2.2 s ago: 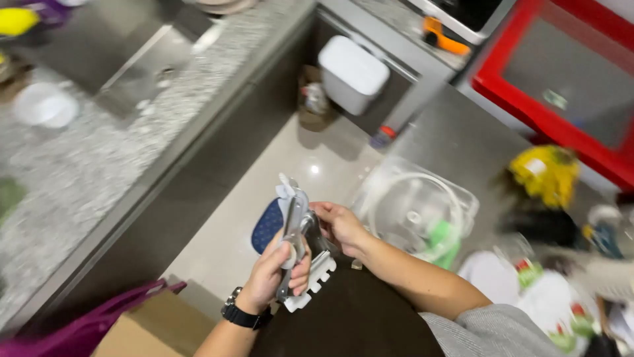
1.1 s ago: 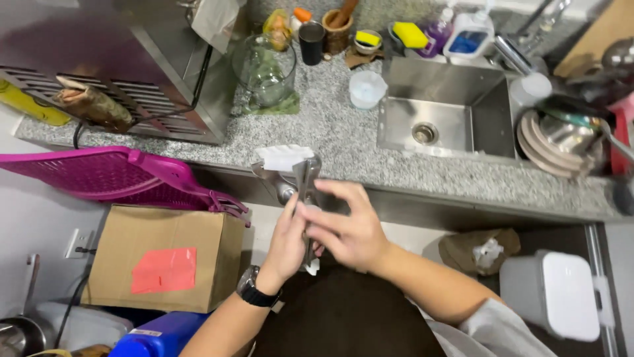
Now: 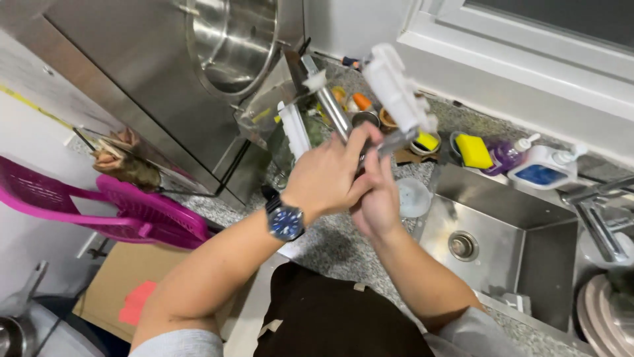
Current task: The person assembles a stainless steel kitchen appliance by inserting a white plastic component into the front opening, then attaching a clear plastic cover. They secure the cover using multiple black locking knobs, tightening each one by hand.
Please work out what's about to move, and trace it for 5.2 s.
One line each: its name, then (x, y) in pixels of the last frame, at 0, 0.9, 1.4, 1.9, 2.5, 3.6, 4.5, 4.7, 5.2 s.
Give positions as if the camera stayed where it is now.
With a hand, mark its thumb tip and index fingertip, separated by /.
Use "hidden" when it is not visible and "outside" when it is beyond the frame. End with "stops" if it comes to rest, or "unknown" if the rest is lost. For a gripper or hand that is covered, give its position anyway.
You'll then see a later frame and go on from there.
steel beater with white plastic scraper blades: (342, 119) (259, 37) (235, 20) (223, 22) (222, 21) (227, 28) (229, 26) (232, 31) (229, 24)
left hand: (388, 180)/(372, 136) (264, 194)/(258, 166) (274, 194)/(272, 178) (278, 204)/(275, 190) (286, 201)/(282, 191) (291, 222)/(285, 208) (286, 225)/(280, 210) (285, 230)/(278, 214) (288, 233)/(282, 218)
right hand: (372, 149)/(366, 130) (279, 32)/(280, 36) (247, 15)/(258, 29) (226, 31)/(249, 9) (221, 29)/(231, 9) (224, 47)/(250, 23) (222, 41)/(238, 40) (223, 46)/(255, 28) (227, 41)/(242, 49)

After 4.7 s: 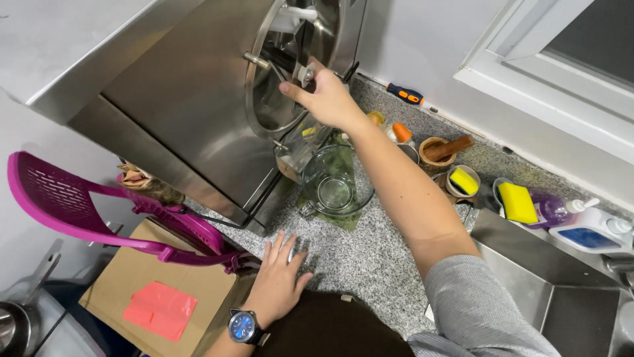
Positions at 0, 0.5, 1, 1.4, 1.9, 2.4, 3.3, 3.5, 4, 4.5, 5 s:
steel beater with white plastic scraper blades: (288, 63) (288, 57) (290, 58) (305, 61) (370, 107) (390, 115) (390, 170) (384, 168) (364, 165) (367, 163) (351, 118)
left hand: (313, 274)/(305, 254) (315, 278)/(309, 258) (319, 276)/(313, 256) (322, 247)/(321, 234) (339, 179)/(342, 172) (349, 187)/(348, 182) (351, 224)/(374, 203) (353, 205)/(365, 203) (352, 211)/(359, 206) (353, 194)/(356, 201) (338, 162)/(359, 151)
right hand: (279, 83)/(311, 58) (283, 76)/(296, 84) (283, 78)/(302, 55) (311, 82)/(332, 51) (366, 132)/(392, 112) (381, 144)/(415, 124) (435, 189)/(406, 200) (423, 183)/(409, 196) (395, 170)/(400, 174) (405, 171)/(398, 151) (372, 122)/(390, 111)

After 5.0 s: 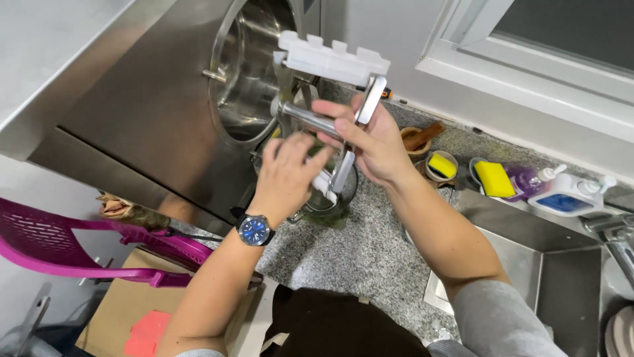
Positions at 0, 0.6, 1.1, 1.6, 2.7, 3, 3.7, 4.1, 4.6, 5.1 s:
steel beater with white plastic scraper blades: (317, 120) (280, 63) (270, 58) (261, 57) (252, 62) (252, 63) (266, 76) stops
left hand: (313, 164)/(331, 150) (289, 142)/(275, 103) (268, 131)/(277, 90) (268, 125)/(264, 83) (269, 140)/(267, 93) (287, 155)/(278, 114) (337, 181)/(317, 136) (343, 175)/(346, 157) (411, 289)/(420, 282) (435, 338)/(444, 334)
right hand: (336, 121)/(353, 108) (293, 53)/(303, 56) (271, 52)/(265, 46) (267, 44)/(260, 40) (267, 39)/(250, 47) (267, 43)/(245, 54) (380, 165)/(364, 166) (461, 271)/(454, 265) (408, 355)/outside outside

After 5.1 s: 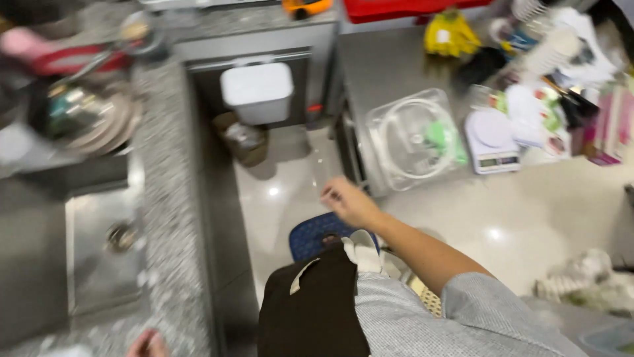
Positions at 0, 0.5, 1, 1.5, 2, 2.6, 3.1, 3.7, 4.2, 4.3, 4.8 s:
large square clear plastic cover with round seal: (414, 139) (414, 139) (424, 121) (374, 134) (203, 303) outside outside outside outside outside hidden
left hand: (173, 315)/(163, 310) (375, 170)/(362, 170) (399, 122)/(392, 133) (317, 126)/(322, 133) outside outside outside outside outside outside outside
right hand: (325, 200)/(326, 194) (446, 129)/(455, 123) (457, 115)/(464, 109) (427, 98)/(408, 104) (156, 295)/(111, 299) outside outside outside outside outside outside

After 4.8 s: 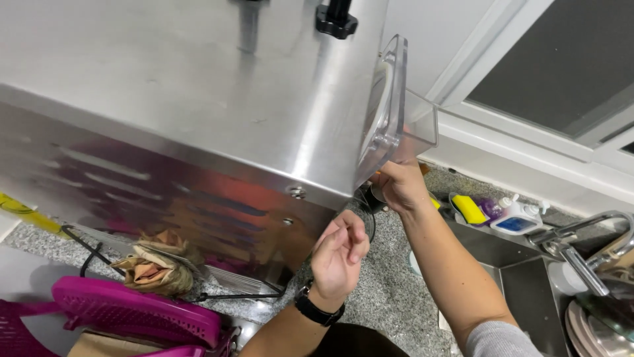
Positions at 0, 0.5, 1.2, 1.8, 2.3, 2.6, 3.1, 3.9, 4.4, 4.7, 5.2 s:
large square clear plastic cover with round seal: (394, 117) (398, 115) (396, 109) (390, 113) (478, 187) stops
left hand: (344, 231)/(355, 237) (348, 222)/(356, 233) (324, 215)/(348, 232) (389, 232)/(383, 196) (407, 182)/(386, 135) (456, 244)/(452, 213) outside outside outside outside outside
right hand: (365, 158)/(379, 124) (350, 151)/(359, 118) (343, 142)/(346, 117) (356, 154)/(374, 112) (383, 175)/(403, 132) (436, 226)/(438, 213) outside outside outside outside outside

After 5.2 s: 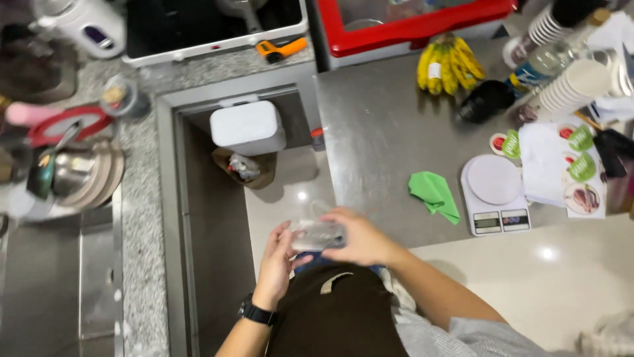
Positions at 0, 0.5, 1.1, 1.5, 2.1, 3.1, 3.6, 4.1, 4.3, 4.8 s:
small oblong clear plastic plate: (318, 236) (203, 312) outside outside outside outside outside outside outside outside
small white oval gasket: (317, 209) (203, 319) outside outside outside outside outside outside outside outside
left hand: (286, 232)/(292, 224) (185, 324)/(177, 309) outside outside outside outside outside outside outside outside
right hand: (327, 252)/(322, 217) (193, 313)/(188, 308) outside outside outside outside outside outside outside outside

